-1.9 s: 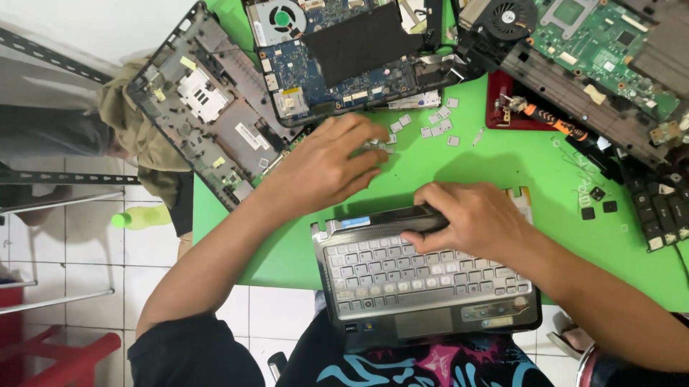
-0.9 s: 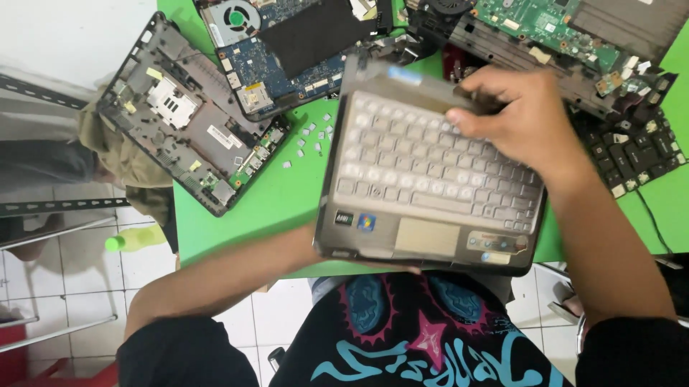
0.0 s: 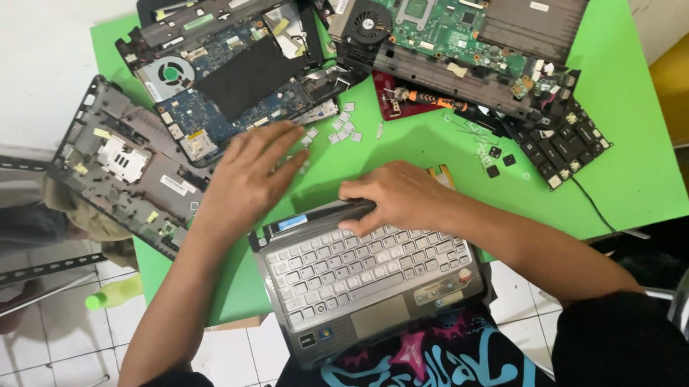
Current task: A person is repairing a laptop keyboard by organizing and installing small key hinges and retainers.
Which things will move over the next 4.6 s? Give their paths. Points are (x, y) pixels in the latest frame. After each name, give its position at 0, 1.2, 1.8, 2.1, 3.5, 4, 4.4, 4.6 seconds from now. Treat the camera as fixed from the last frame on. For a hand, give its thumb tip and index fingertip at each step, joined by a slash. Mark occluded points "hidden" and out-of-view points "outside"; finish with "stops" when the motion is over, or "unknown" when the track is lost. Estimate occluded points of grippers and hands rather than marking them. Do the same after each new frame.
silver laptop keyboard assembly: (368, 274) (355, 237) stops
left hand: (290, 169)/(305, 155) (314, 179)/(309, 172) (293, 162)/(285, 155) (294, 162)/(288, 161) (284, 161)/(280, 152) (289, 170)/(286, 168) (291, 175)/(284, 159) (281, 180)/(297, 163)
right hand: (347, 229)/(340, 206) (371, 120)/(363, 116) (365, 138)/(361, 131) (359, 137)/(349, 127) (373, 134)/(359, 127) (377, 135)/(354, 128) (376, 138)/(353, 126) (362, 157)/(343, 143)

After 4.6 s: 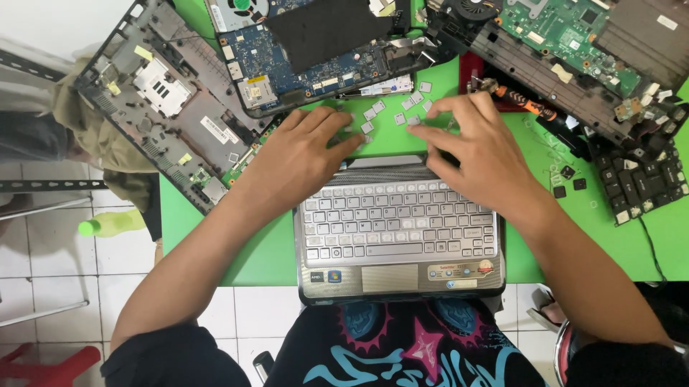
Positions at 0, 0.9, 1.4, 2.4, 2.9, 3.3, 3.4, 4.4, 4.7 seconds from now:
left hand: (335, 151)/(358, 137) (346, 139)/(346, 119) (321, 125)/(323, 116) (344, 153)/(327, 136) (372, 149)/(371, 140) (317, 112)/(314, 103) (311, 111)/(308, 104) (300, 156)/(294, 89) (289, 158)/(272, 69)
right hand: (428, 145)/(411, 126) (391, 163)/(380, 134) (402, 163)/(395, 141) (401, 161)/(392, 141) (395, 169)/(387, 144) (399, 163)/(390, 140) (399, 162)/(390, 140) (405, 157)/(395, 135) (406, 159)/(397, 135)

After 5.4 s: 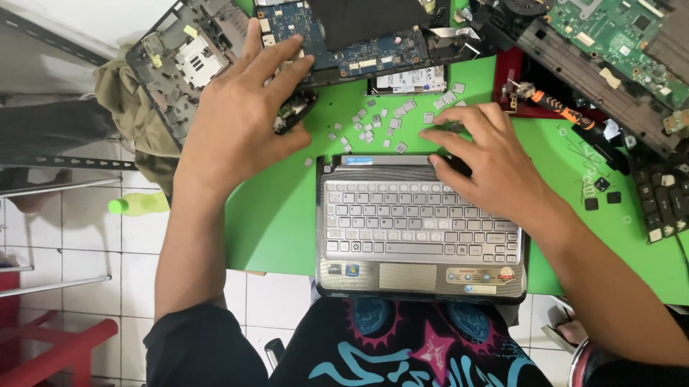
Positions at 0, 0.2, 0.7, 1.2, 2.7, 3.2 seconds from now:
laptop chassis with blue motherboard: (366, 16) (370, 12) (370, 26) (375, 14) (374, 18) (377, 3)
hard drive with white label: (409, 80) (409, 80) (409, 80) (409, 80) (428, 69) (435, 52)
left hand: (299, 126)/(308, 61) (300, 115)/(309, 51) (326, 128)/(327, 69) (395, 95)/(399, 34) (411, 83)/(407, 50) (407, 52)/(402, 44)
right hand: (432, 158)/(424, 134) (433, 158)/(424, 134) (436, 157)/(423, 146) (456, 149)/(453, 137) (518, 87)/(512, 92) (523, 83)/(519, 88)

